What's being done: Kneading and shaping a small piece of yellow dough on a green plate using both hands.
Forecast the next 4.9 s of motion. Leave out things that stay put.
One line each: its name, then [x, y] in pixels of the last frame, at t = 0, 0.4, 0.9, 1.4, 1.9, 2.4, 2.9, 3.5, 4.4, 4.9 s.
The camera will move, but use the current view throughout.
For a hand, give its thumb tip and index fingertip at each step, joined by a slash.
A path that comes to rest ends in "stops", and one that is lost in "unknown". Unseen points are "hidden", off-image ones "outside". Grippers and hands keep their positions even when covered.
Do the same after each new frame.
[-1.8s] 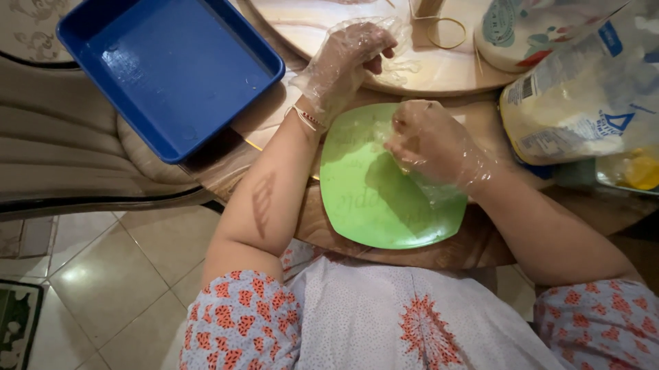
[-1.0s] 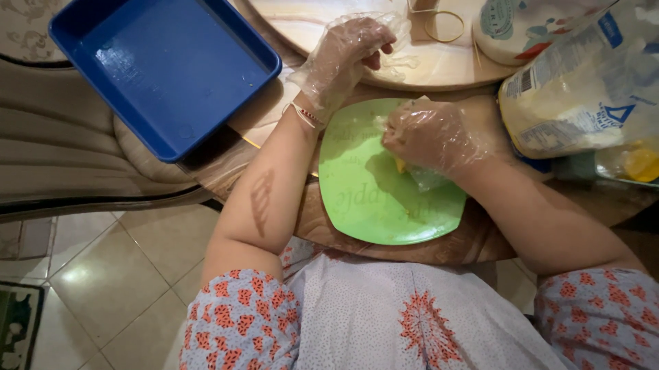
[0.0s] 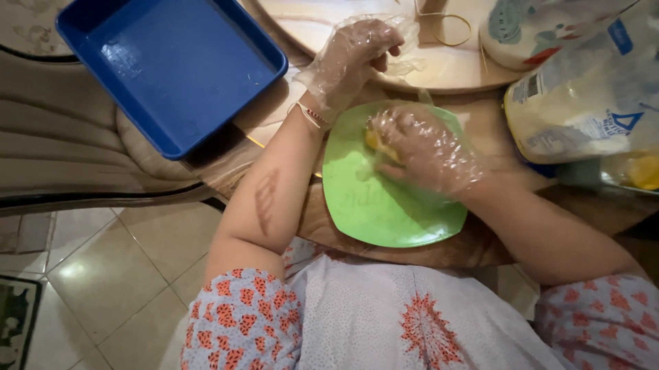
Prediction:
yellow dough piece: [382, 145] [379, 141] [385, 137] [389, 139] [380, 144] [385, 146] [404, 153] [418, 145] stops
left hand: [397, 36]/[396, 53] [389, 47]/[400, 46] [392, 48]/[399, 53] [397, 45]/[399, 53] [402, 35]/[400, 50] [400, 35]/[399, 52] [361, 6]/[384, 5] [484, 163]/[508, 98] [472, 72]/[468, 34] [495, 64]/[453, 44]
right hand: [373, 165]/[371, 119] [372, 145]/[388, 129] [378, 151]/[389, 136] [379, 160]/[383, 97] [377, 150]/[379, 129] [381, 156]/[394, 141] [407, 145]/[401, 110] [561, 60]/[486, 22] [532, 73]/[496, 27] [566, 80]/[508, 9]

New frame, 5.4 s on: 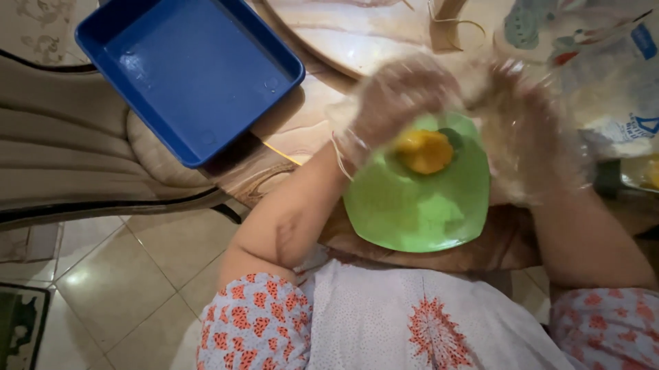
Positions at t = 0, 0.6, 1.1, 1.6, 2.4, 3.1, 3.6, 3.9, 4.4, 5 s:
yellow dough piece: [423, 151] [410, 146] [398, 142] [412, 146] [398, 156] [389, 163] [410, 148] [409, 149] [409, 155] [388, 160]
left hand: [447, 99]/[456, 90] [416, 50]/[423, 58] [410, 57]/[416, 68] [426, 57]/[423, 65] [426, 59]/[429, 64] [415, 55]/[419, 58] [417, 61]/[420, 61] [418, 62]/[421, 65] [423, 61]/[423, 65] [427, 64]/[427, 67]
right hand: [466, 104]/[480, 63] [386, 156]/[386, 149] [382, 140]/[407, 138] [435, 143]/[416, 143] [388, 168]/[366, 144] [382, 163]/[397, 154] [397, 152]/[406, 145] [403, 168]/[396, 143] [394, 165]/[395, 142] [382, 156]/[405, 155]

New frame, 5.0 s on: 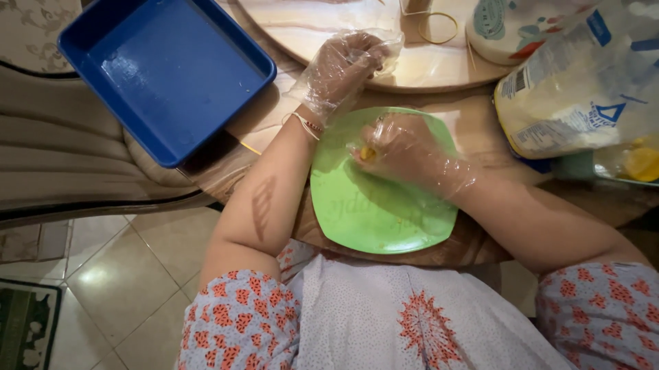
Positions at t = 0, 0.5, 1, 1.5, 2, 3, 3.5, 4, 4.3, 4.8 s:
yellow dough piece: [368, 153] [376, 151] [382, 132] [376, 138] [379, 157] [376, 161] [364, 142] [364, 147] [366, 149] [364, 156]
right hand: [354, 148]/[376, 147] [360, 142]/[383, 150] [376, 131]/[374, 117] [368, 154]/[380, 145] [389, 195]/[365, 146] [401, 165]/[384, 155] [366, 175]/[363, 132] [370, 174]/[351, 125] [375, 180]/[349, 123] [369, 164]/[369, 156]

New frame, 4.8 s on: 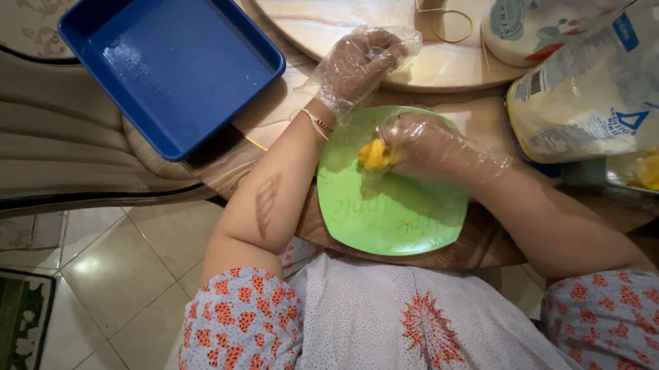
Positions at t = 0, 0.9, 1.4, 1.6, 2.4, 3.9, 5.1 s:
right hand: [379, 164]/[380, 156] [372, 184]/[361, 125] [368, 186]/[372, 156] [376, 189]/[373, 138] [389, 175]/[378, 154] [387, 167]/[373, 148] [363, 168]/[373, 161]

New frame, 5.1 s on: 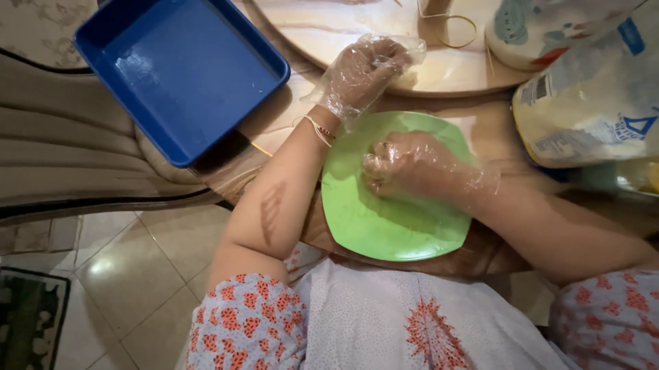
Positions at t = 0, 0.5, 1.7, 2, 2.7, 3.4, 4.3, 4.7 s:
yellow dough piece: hidden [383, 176] [393, 156] [390, 157] [396, 160] [378, 159] [386, 147] [384, 150]
right hand: [367, 172]/[377, 166] [379, 162]/[402, 175] [385, 178]/[376, 131] [409, 165]/[387, 156] [375, 160]/[382, 137] [369, 167]/[373, 130] [371, 151]/[382, 142] [380, 151]/[375, 141]

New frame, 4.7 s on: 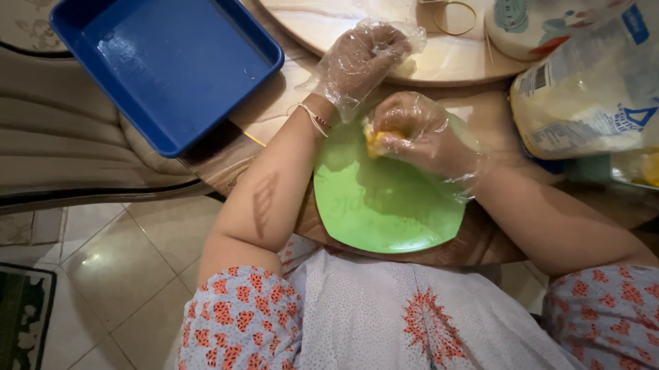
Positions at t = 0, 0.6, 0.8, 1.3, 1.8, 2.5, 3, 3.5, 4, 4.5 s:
yellow dough piece: [382, 140] [382, 156] [382, 154] [384, 149] [386, 144] [388, 156] [385, 156] [382, 156] [390, 156] [374, 164]
right hand: [378, 140]/[372, 130] [366, 161]/[374, 137] [368, 151]/[381, 153] [378, 137]/[395, 152] [394, 128]/[391, 132] [371, 162]/[372, 140] [366, 165]/[383, 167] [360, 161]/[388, 154] [369, 176]/[408, 143] [380, 175]/[372, 159]

